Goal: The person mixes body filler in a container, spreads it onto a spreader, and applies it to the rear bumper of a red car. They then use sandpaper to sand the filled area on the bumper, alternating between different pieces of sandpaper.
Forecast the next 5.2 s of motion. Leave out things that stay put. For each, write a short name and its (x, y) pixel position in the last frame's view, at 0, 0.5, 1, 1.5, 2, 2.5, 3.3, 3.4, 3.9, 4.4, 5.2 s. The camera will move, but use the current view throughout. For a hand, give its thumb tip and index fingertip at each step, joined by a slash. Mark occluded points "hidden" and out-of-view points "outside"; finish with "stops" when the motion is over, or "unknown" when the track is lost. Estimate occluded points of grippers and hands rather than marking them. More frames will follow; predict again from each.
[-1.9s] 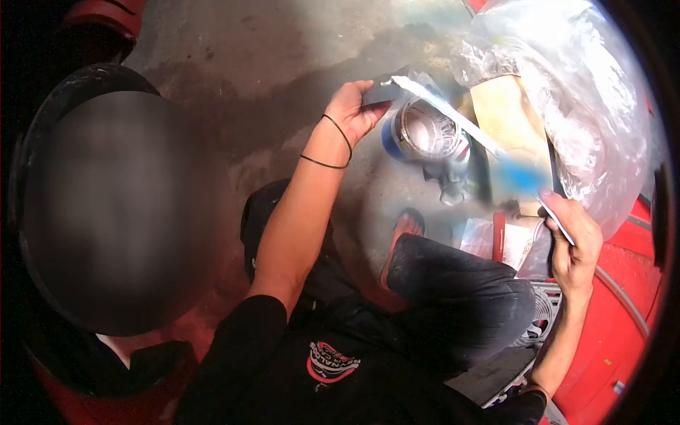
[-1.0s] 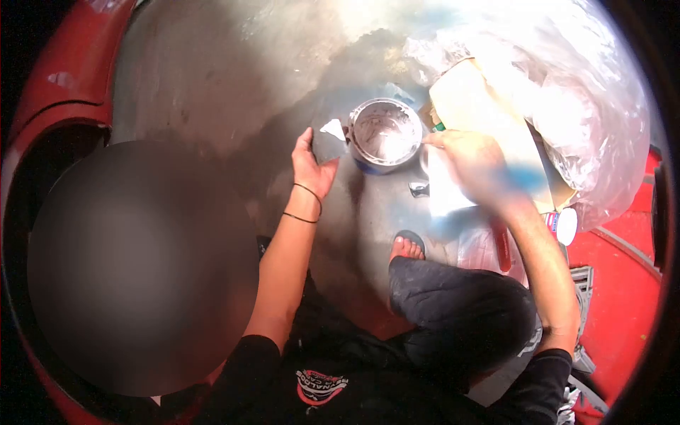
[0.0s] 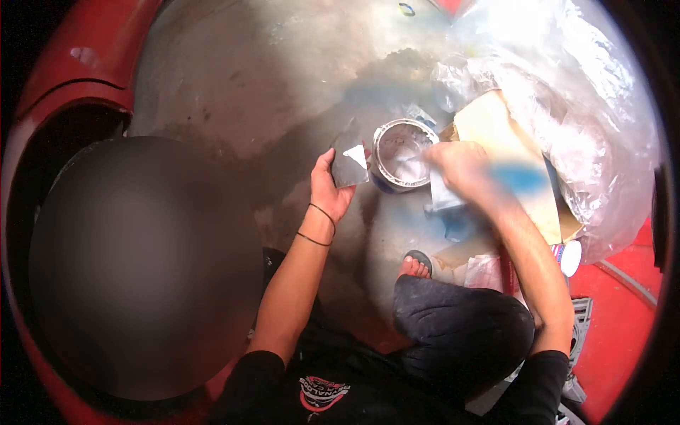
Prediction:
metal spreader with white filler: (350, 159) (353, 159) (370, 159) (376, 147) (359, 133) (362, 149) (376, 153) (379, 158) (394, 171) (362, 171) (434, 167)
plain metal spreader: (446, 191) (466, 196) (574, 278) (535, 312) (494, 329) (543, 295) (563, 264) (568, 269) (592, 267) (480, 197) (420, 207)
long flat mixing stick: (416, 159) (434, 157) (481, 167) (460, 198) (433, 200) (471, 169) (488, 166) (491, 169) (510, 157) (442, 170) hidden
red hardener tube: (508, 274) (508, 274) (508, 274) (508, 274) (508, 274) (508, 274) (508, 274) (508, 274) (508, 274) (508, 274) (506, 259)
left hand: (332, 150)/(353, 140) (329, 148)/(346, 141) (347, 140)/(350, 134) (359, 129)/(373, 125) (342, 132)/(349, 132) (337, 140)/(349, 132) (350, 134)/(373, 126) (354, 133)/(375, 125) (371, 153)/(386, 150) (345, 155)/(361, 153) (390, 149)/(404, 144)
right hand: (440, 162)/(428, 156) (452, 166)/(450, 160) (586, 217)/(575, 191) (553, 259)/(543, 233) (521, 288)/(506, 263) (560, 236)/(552, 212) (568, 219)/(556, 203) (574, 221)/(564, 211) (603, 218)/(593, 208) (483, 153)/(490, 143) (501, 274)/(514, 253)

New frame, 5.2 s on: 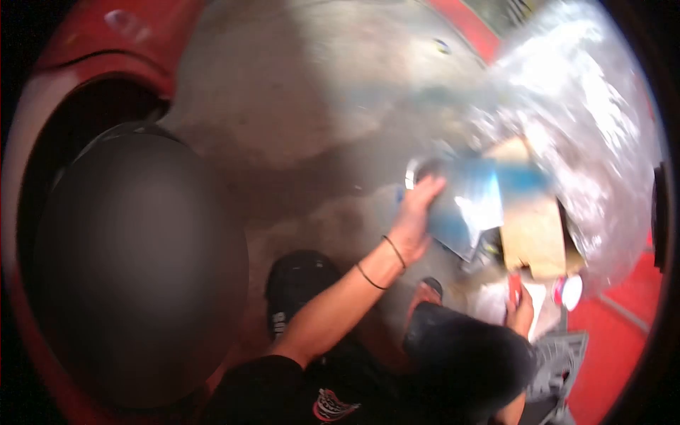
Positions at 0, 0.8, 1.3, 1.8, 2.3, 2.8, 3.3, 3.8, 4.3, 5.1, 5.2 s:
metal spreader with white filler: (470, 200) (345, 177) (366, 191) (407, 210) (431, 223) (431, 219) (428, 218) (432, 224) (433, 227) stops
red hardener tube: (514, 289) (481, 201) (451, 225) (468, 214) (466, 213) (466, 212) (464, 207) (462, 213) (458, 216) (464, 210) (465, 209)
left hand: (436, 180)/(445, 177) (309, 170)/(323, 162) (340, 177)/(353, 174) (384, 188)/(398, 184) (411, 202)/(421, 201) (412, 198)/(422, 196) (409, 197)/(420, 196) (415, 202)/(425, 200) (416, 205)/(423, 202) (420, 207)/(429, 204) (420, 208)/(430, 204)
right hand: (509, 302)/(522, 284) (483, 163)/(461, 157) (457, 182)/(441, 204) (472, 191)/(459, 202) (466, 189)/(465, 213) (465, 196)/(470, 213) (459, 213)/(462, 219) (457, 214)/(461, 216) (453, 218)/(462, 214) (461, 214)/(474, 215) (462, 214)/(476, 216)

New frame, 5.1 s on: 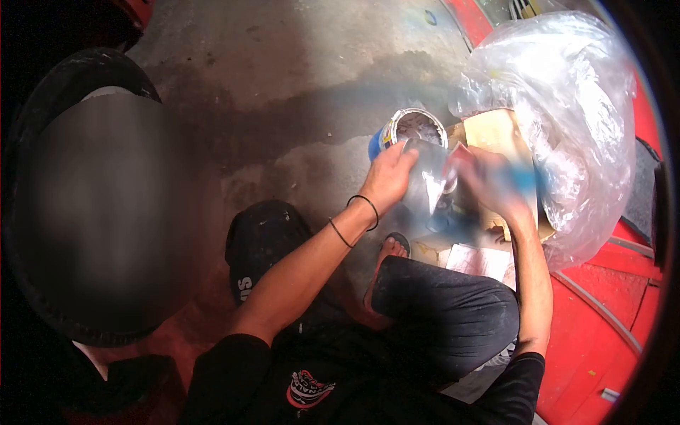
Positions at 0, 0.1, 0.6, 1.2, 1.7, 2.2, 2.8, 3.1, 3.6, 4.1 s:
metal spreader with white filler: (425, 176) (426, 176) (416, 172) (412, 165) (394, 230) hidden hidden hidden hidden hidden
red hardener tube: (457, 160) (457, 160) (492, 191) (483, 245) (485, 256) (485, 256) hidden hidden hidden hidden
left hand: (412, 153)/(418, 152) (412, 154)/(419, 152) (404, 146)/(411, 145) (395, 140)/(404, 139) (352, 217)/(352, 198) unknown
right hand: (456, 163)/(465, 168) (456, 164)/(466, 169) (491, 189)/(490, 200) (482, 243)/(482, 242) (508, 334)/(501, 330) (607, 305)/(589, 304) unknown

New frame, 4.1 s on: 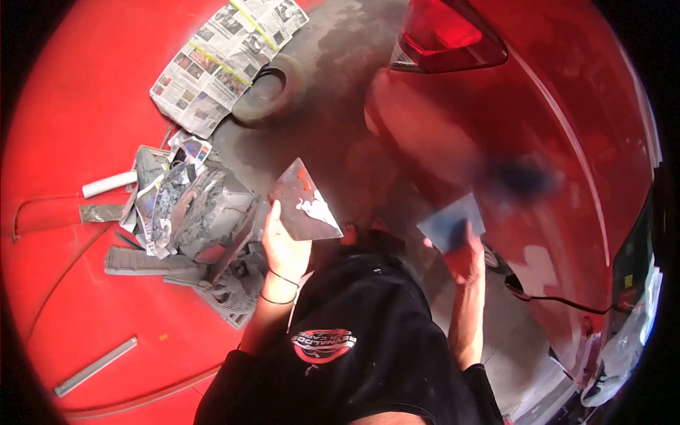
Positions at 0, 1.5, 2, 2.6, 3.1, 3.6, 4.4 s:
metal spreader with white filler: (304, 205) (230, 64) (245, 8) outside outside outside outside
plain metal spreader: (452, 223) (284, 43) (262, 7) outside outside outside outside
left hand: (273, 202)/(290, 186) (214, 63)/(227, 57) (231, 5)/(242, 2) outside outside outside outside
right hand: (469, 222)/(452, 210) (308, 29)/(288, 33) (276, 2)/(268, 9) (354, 82)/(352, 88) outside outside outside

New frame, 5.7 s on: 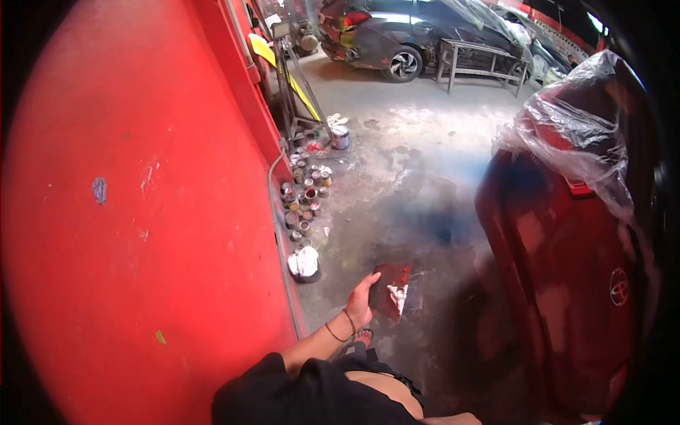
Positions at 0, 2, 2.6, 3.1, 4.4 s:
metal spreader with white filler: (391, 290) (433, 293) (498, 367) (486, 359) (477, 362)
plain metal spreader: (415, 290) (459, 299) (509, 378) outside (505, 380)
left hand: (377, 273)/(390, 270) (424, 275)/(439, 271) (503, 343)/(511, 347) (490, 339)/(495, 344) (486, 348)/(487, 346)

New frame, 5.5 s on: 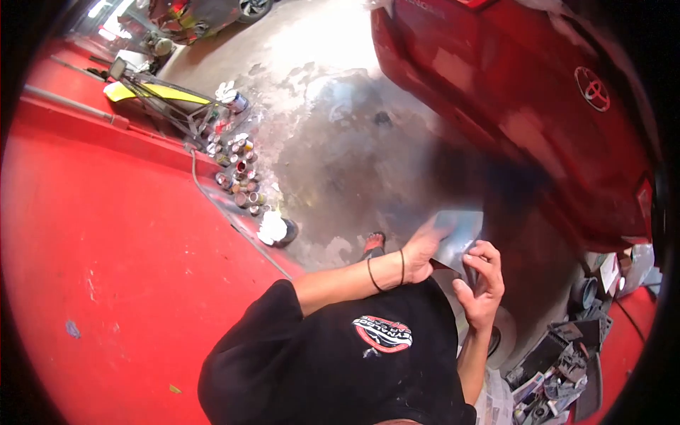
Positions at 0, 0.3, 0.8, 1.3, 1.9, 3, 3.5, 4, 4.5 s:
metal spreader with white filler: (455, 237) (445, 236) (443, 226) (447, 227) (465, 193) (478, 226) (479, 234) (470, 226) (500, 246)
plain metal spreader: (471, 271) (493, 265) (463, 246) (488, 256) (479, 257) (489, 273) (508, 263) (487, 261) (500, 269)
left hand: (452, 219)/(462, 213) (444, 220)/(449, 210) (443, 217)/(443, 201) (442, 208)/(446, 199) (462, 182)/(460, 166) (476, 210)/(480, 202) (480, 221)/(483, 214) (470, 217)/(474, 208) (498, 243)/(504, 228)
right hand: (454, 285)/(466, 260) (481, 282)/(486, 266) (452, 263)/(456, 250) (477, 270)/(479, 251) (462, 281)/(469, 261) (472, 298)/(487, 275) (490, 278)/(498, 264) (467, 283)/(478, 267) (487, 275)/(495, 261)

